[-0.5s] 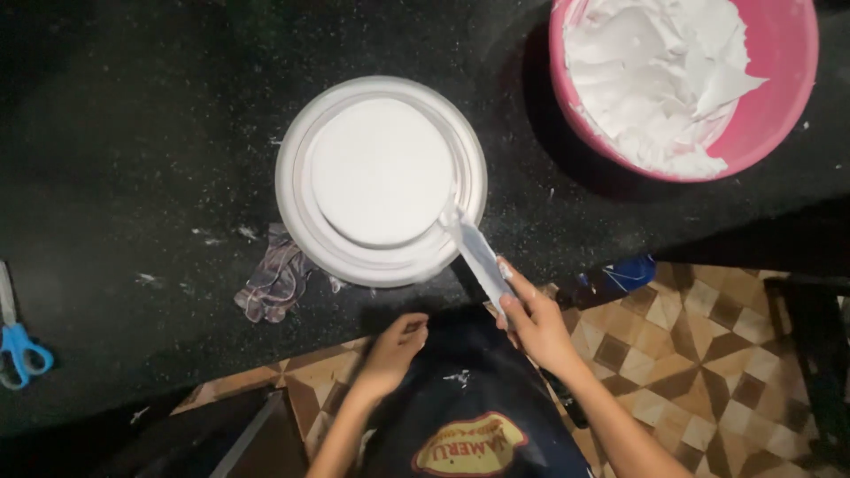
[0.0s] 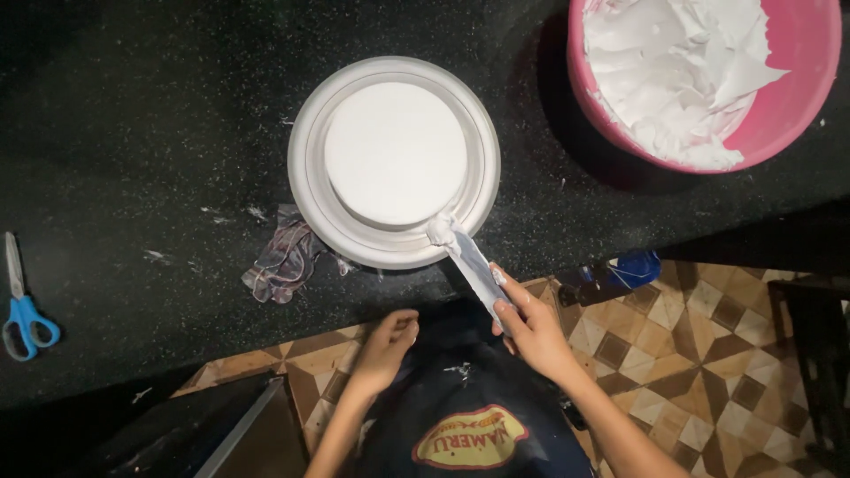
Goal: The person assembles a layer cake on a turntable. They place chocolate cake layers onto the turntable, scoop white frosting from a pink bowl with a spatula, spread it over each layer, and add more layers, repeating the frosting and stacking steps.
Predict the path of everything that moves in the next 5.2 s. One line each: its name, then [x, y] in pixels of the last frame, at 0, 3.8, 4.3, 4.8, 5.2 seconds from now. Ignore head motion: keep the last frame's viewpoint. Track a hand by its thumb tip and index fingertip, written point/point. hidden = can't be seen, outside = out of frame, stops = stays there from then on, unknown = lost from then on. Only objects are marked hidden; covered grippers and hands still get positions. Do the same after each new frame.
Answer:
metal icing spatula with black handle: [486, 284] [475, 230] [471, 239] [482, 235] [648, 206]
round silver cake turntable: [393, 163] hidden hidden [419, 129] [403, 156]
round white frosted cake: [396, 153] hidden hidden [405, 138] [403, 154]
right hand: [497, 305]/[493, 267] [491, 213]/[455, 226] [488, 222]/[452, 234] [506, 222]/[464, 234] [657, 196]/[633, 211]

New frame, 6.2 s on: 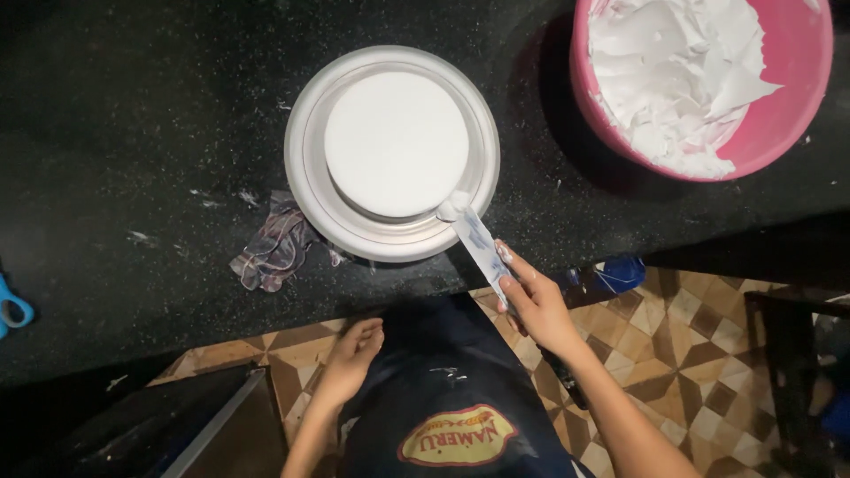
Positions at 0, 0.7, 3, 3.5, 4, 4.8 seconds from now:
metal icing spatula with black handle: [494, 270] [682, 231] [473, 203] [469, 208] [465, 218] [463, 226]
round silver cake turntable: [392, 154] [393, 160] hidden hidden [384, 161] [371, 177]
round white frosted cake: [396, 143] [397, 149] hidden hidden [368, 175] [354, 191]
left hand: [378, 335]/[379, 322] [337, 229]/[350, 225] unknown
right hand: [503, 281]/[498, 244] [658, 260]/[679, 251] [492, 198]/[454, 211] [485, 200]/[452, 214] [482, 210]/[445, 224] [478, 219]/[445, 229]

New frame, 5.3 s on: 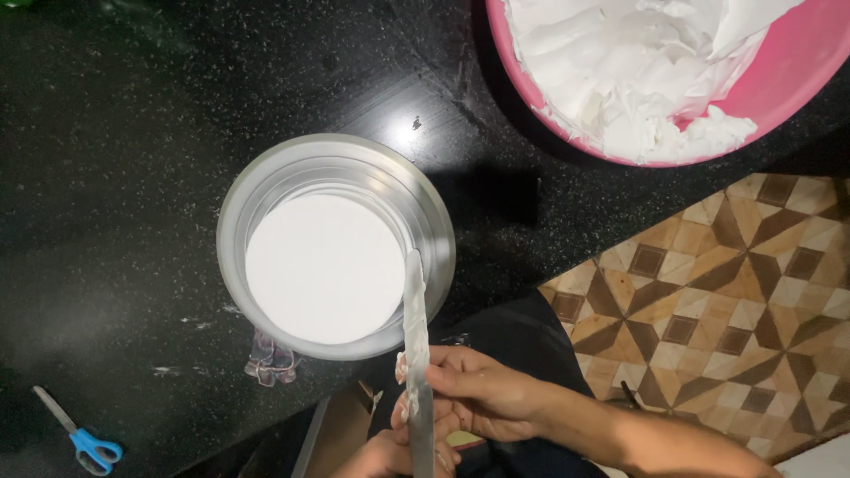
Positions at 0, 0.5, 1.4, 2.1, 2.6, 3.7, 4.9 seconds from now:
metal icing spatula with black handle: [418, 369] [418, 376] [643, 195] [493, 304] [526, 289] [253, 411] [558, 274]
round silver cake turntable: [336, 247] [335, 250] [333, 253] [337, 248] [332, 270] [344, 281] [344, 281]
round white frosted cake: [325, 268] [325, 270] [327, 255] [332, 246] [330, 264] [334, 272] [334, 272]
crumpled patterned cloth: [272, 358] [272, 358] [272, 358] [272, 358] [272, 358] [281, 368] [257, 314]
left hand: [432, 473]/[440, 475] outside [216, 266]/[227, 255] [433, 361]/[430, 336] [353, 339]/[365, 322] [297, 386]/[285, 380] [326, 329]/[327, 306]
right hand: [430, 361]/[403, 375] [429, 368]/[404, 381] [648, 208]/[626, 226] [512, 326]/[500, 283] [549, 309]/[538, 274] [319, 421]/[278, 382] [568, 338]/[580, 277]

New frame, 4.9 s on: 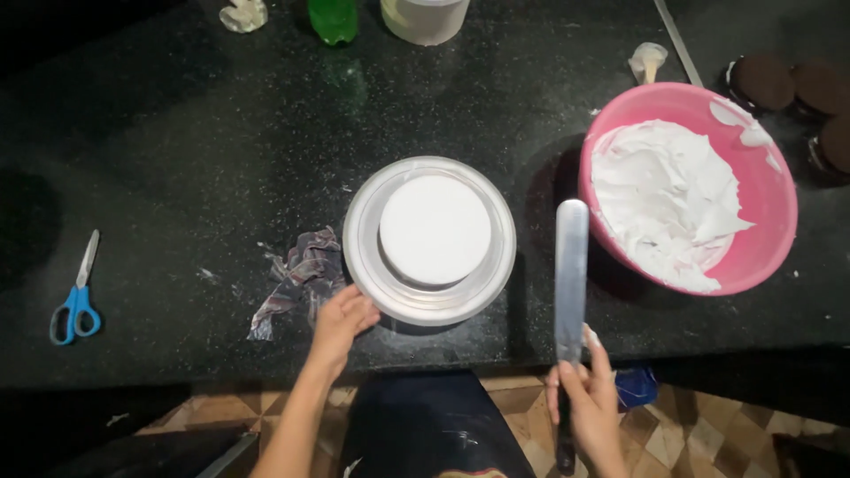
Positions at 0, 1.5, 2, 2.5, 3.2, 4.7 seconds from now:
metal icing spatula with black handle: [570, 312] hidden hidden hidden [494, 296] outside
round white frosted cake: [434, 230] [434, 230] [434, 230] [434, 230] [443, 229] outside
square silver cake board: hidden outside outside [178, 401] [341, 325] outside
left hand: [366, 299]/[371, 288] [176, 475]/[171, 474] outside outside/[156, 467] [340, 391]/[319, 354] outside

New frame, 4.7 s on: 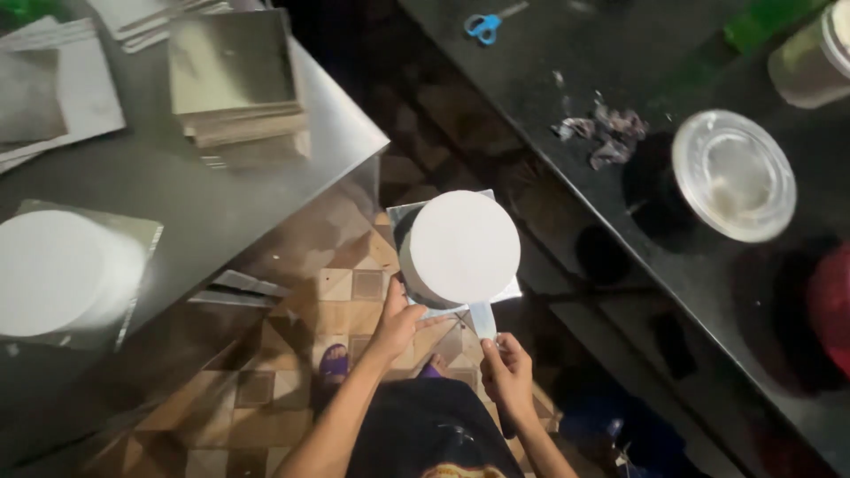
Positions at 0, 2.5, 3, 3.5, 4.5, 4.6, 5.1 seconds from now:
metal icing spatula with black handle: [485, 325] hidden hidden [687, 307] [678, 211] [660, 198] [645, 170]
round white frosted cake: [462, 247] outside hidden hidden hidden hidden hidden
crumpled patterned cloth: [604, 131] [604, 131] [604, 131] [604, 131] [610, 147] [597, 156] [648, 91]
square silver cake board: [452, 259] outside hidden hidden hidden hidden hidden
left hand: [423, 307]/[418, 268] outside [219, 336]/[220, 324] [523, 195]/[522, 204] [621, 140]/[642, 125] [611, 148]/[620, 139] [692, 85]/[685, 77]

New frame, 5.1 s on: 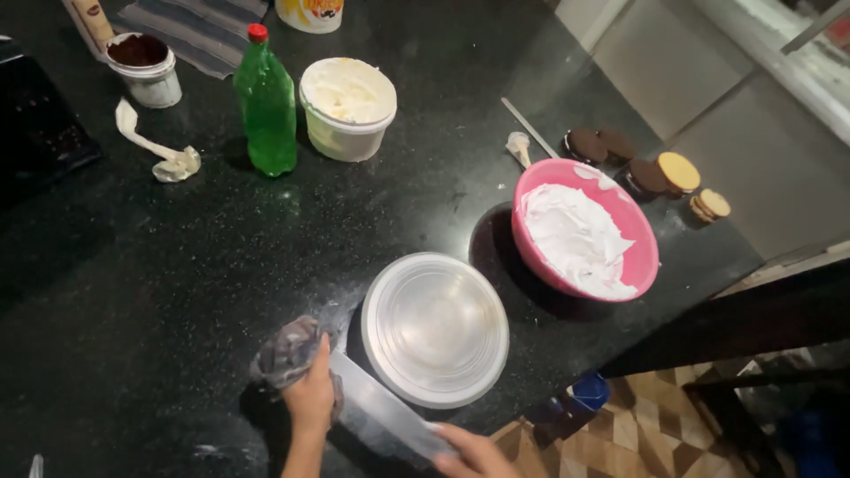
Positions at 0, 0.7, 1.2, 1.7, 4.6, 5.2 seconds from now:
metal icing spatula with black handle: [392, 418] [491, 269] [476, 259] [500, 278] [568, 311] [482, 369]
crumpled patterned cloth: [292, 353] [451, 290] [510, 347] [459, 267] hidden hidden
round chocolate layer cake: [647, 177] [647, 177] [647, 177] [647, 177] [543, 248] [442, 324]
left hand: [324, 342]/[306, 332] [476, 315]/[478, 299] [496, 343]/[502, 321] [464, 283]/[452, 264] [315, 448]/[319, 436] [402, 365]/[424, 347]
right hand: [439, 452]/[431, 424] [493, 301]/[486, 299] [481, 294]/[477, 289] [495, 312]/[490, 311] [581, 326]/[579, 318] [503, 387]/[498, 367]

